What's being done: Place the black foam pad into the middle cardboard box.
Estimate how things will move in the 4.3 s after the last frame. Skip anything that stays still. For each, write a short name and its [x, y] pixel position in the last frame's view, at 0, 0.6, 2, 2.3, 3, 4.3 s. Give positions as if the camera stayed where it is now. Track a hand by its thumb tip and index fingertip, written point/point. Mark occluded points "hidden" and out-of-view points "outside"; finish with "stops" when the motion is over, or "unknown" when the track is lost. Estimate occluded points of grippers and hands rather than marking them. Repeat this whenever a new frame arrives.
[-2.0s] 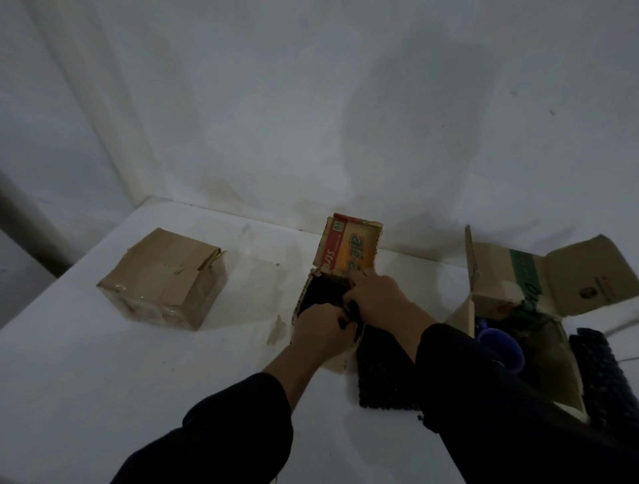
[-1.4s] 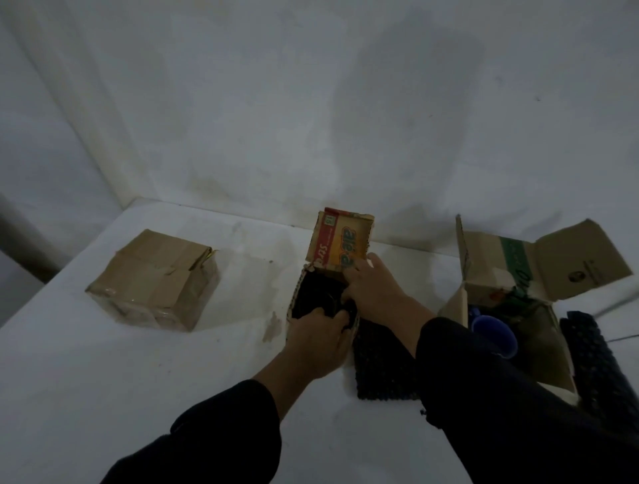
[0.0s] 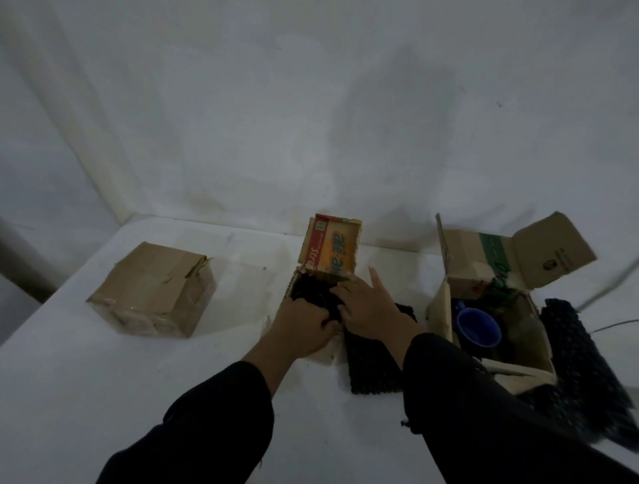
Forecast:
black foam pad: [375, 357] [386, 353] [384, 330] [385, 303] [353, 279] [309, 302]
left hand: [334, 318]/[321, 324] [379, 337]/[379, 313] [388, 334]/[368, 320] [383, 324]/[383, 311] [330, 284]/[340, 271] [281, 293]/[280, 284]
right hand: [337, 303]/[331, 285] [388, 332]/[390, 313] [399, 360]/[388, 340] [406, 339]/[386, 333] [364, 272]/[366, 247] [309, 274]/[299, 275]

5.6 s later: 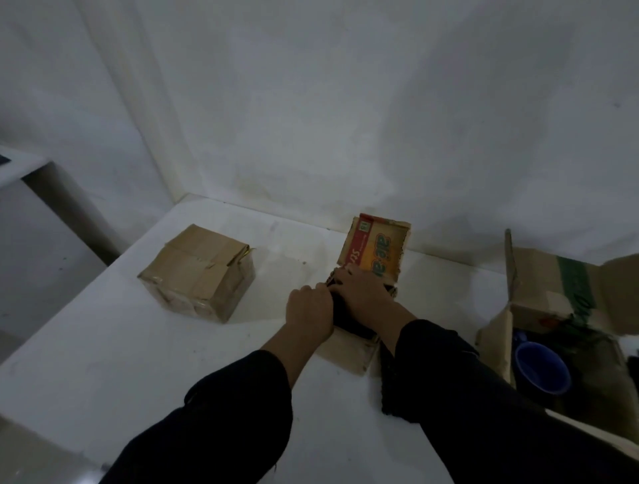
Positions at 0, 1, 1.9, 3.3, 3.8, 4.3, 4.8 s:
square black foam pad: [400, 384] [400, 384] [400, 384] [425, 367] [420, 380] [407, 419] [415, 381]
left hand: [324, 305]/[322, 294] [322, 303]/[309, 304] [322, 306]/[312, 304] [402, 418]/[396, 373] [402, 400]/[380, 372] [370, 444]/[387, 423] [368, 400]/[384, 365]
right hand: [335, 293]/[327, 288] [335, 303]/[330, 294] [351, 307]/[336, 290] [419, 407]/[426, 377] [426, 415]/[420, 400] [436, 434]/[464, 435] [453, 420]/[473, 402]

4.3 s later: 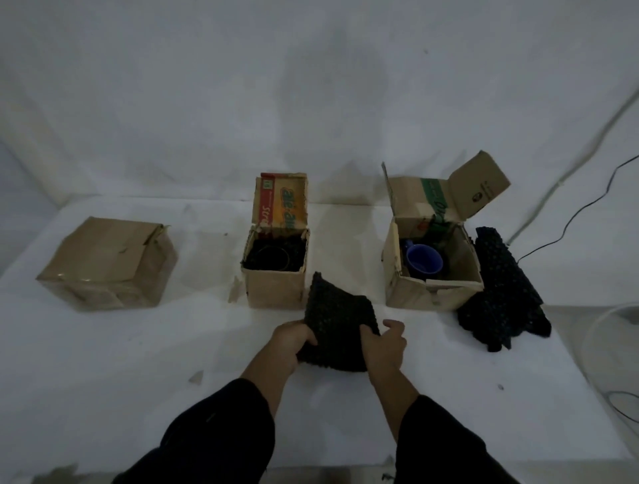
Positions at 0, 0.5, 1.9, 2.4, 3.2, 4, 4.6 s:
square black foam pad: [338, 325] [332, 288] [276, 246] [279, 255] [279, 256] [276, 257] [275, 260]
left hand: [312, 350]/[323, 331] [299, 308]/[307, 280] [254, 259]/[272, 221] [250, 266]/[268, 249] [253, 261]/[269, 245] [252, 266]/[266, 251] [253, 257]/[267, 242]
right hand: [361, 326]/[381, 322] [364, 301]/[376, 285] [295, 257]/[288, 224] [294, 259]/[284, 233] [287, 274]/[281, 245] [292, 259]/[287, 245] [280, 261]/[280, 232]

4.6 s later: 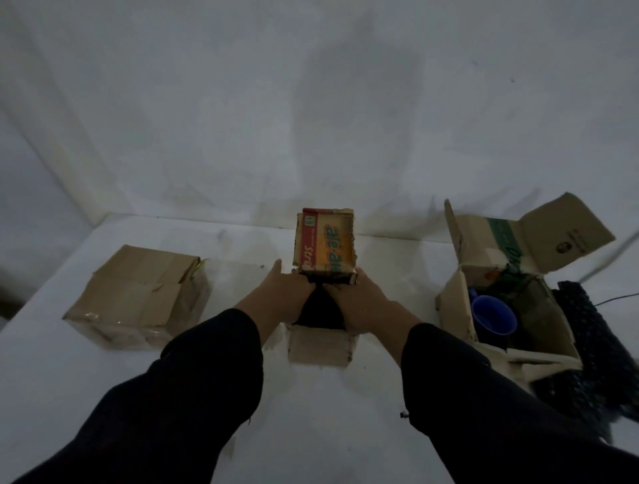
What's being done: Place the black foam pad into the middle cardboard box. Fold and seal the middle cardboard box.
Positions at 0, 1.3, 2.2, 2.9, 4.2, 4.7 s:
left hand: [298, 303]/[312, 285] [280, 270]/[294, 260] [312, 324]/[293, 285] [305, 346]/[305, 331] [302, 341]/[299, 335] [289, 341]/[291, 326]
right hand: [327, 309]/[326, 273] [379, 247]/[359, 262] [341, 320]/[354, 306] [351, 331]/[348, 334] [354, 362]/[348, 350] [337, 339]/[341, 304]

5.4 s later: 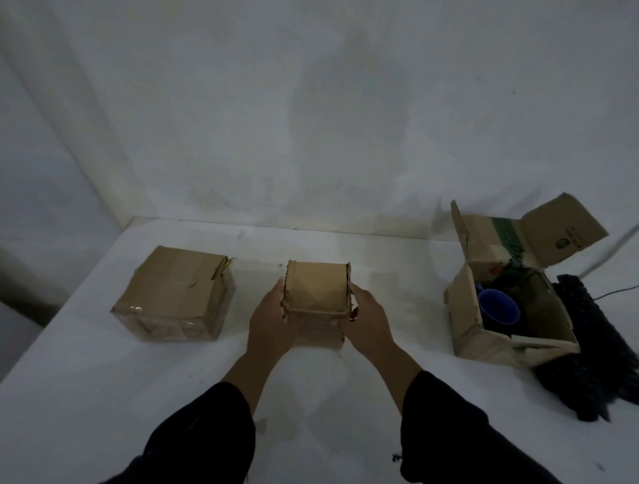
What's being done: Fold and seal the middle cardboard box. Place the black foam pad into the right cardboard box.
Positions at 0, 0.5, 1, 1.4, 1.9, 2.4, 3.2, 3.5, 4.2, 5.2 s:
black foam pad: [591, 334] [591, 334] [591, 334] [591, 334] [591, 334] [595, 325] outside outside [628, 266] [524, 276]
left hand: [293, 310]/[279, 279] [337, 306]/[324, 274] [439, 317]/[431, 271] [577, 326]/[567, 280] outside/[624, 304] [605, 359]/[576, 325] outside/[603, 292] [635, 310]/[615, 287] [624, 265]/[606, 272] [502, 280]/[512, 263]
right hand: [333, 324]/[349, 282] [356, 308]/[369, 270] [464, 312]/[480, 276] [594, 325]/[602, 292] [633, 343]/[634, 311] [601, 342]/[607, 334] outside outside/[633, 286] [607, 286]/[619, 283] [555, 279]/[545, 276]

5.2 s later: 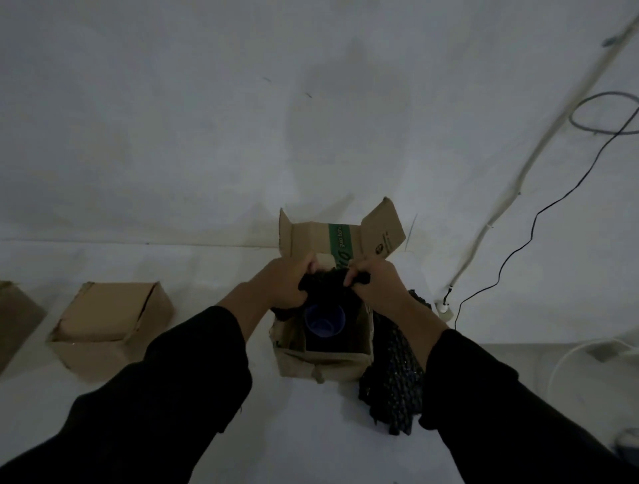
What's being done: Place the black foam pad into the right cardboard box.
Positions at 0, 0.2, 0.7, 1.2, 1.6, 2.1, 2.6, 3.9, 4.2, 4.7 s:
black foam pad: [321, 287] [323, 286] [327, 297] [324, 303] [325, 303] [325, 306] [320, 302] stops
black foam pad: [396, 369] [396, 369] [396, 369] [396, 369] [396, 369] [396, 369] [396, 369] [396, 369] [412, 335] [424, 327]
left hand: [303, 292]/[309, 274] [296, 283]/[308, 280] [298, 315]/[302, 304] [286, 323]/[292, 318] [296, 333]/[303, 318] [309, 304]/[307, 291] [286, 324]/[285, 325] [421, 363]/[410, 317] [412, 366]/[390, 327] [422, 358]/[405, 313]
right hand: [358, 288]/[346, 286] [367, 306]/[359, 300] [366, 334]/[362, 322] [339, 303]/[334, 283] [333, 302]/[333, 291] [336, 308]/[334, 311] [335, 303]/[333, 286] [443, 354]/[439, 331] [417, 358]/[419, 339] [413, 332]/[419, 345]

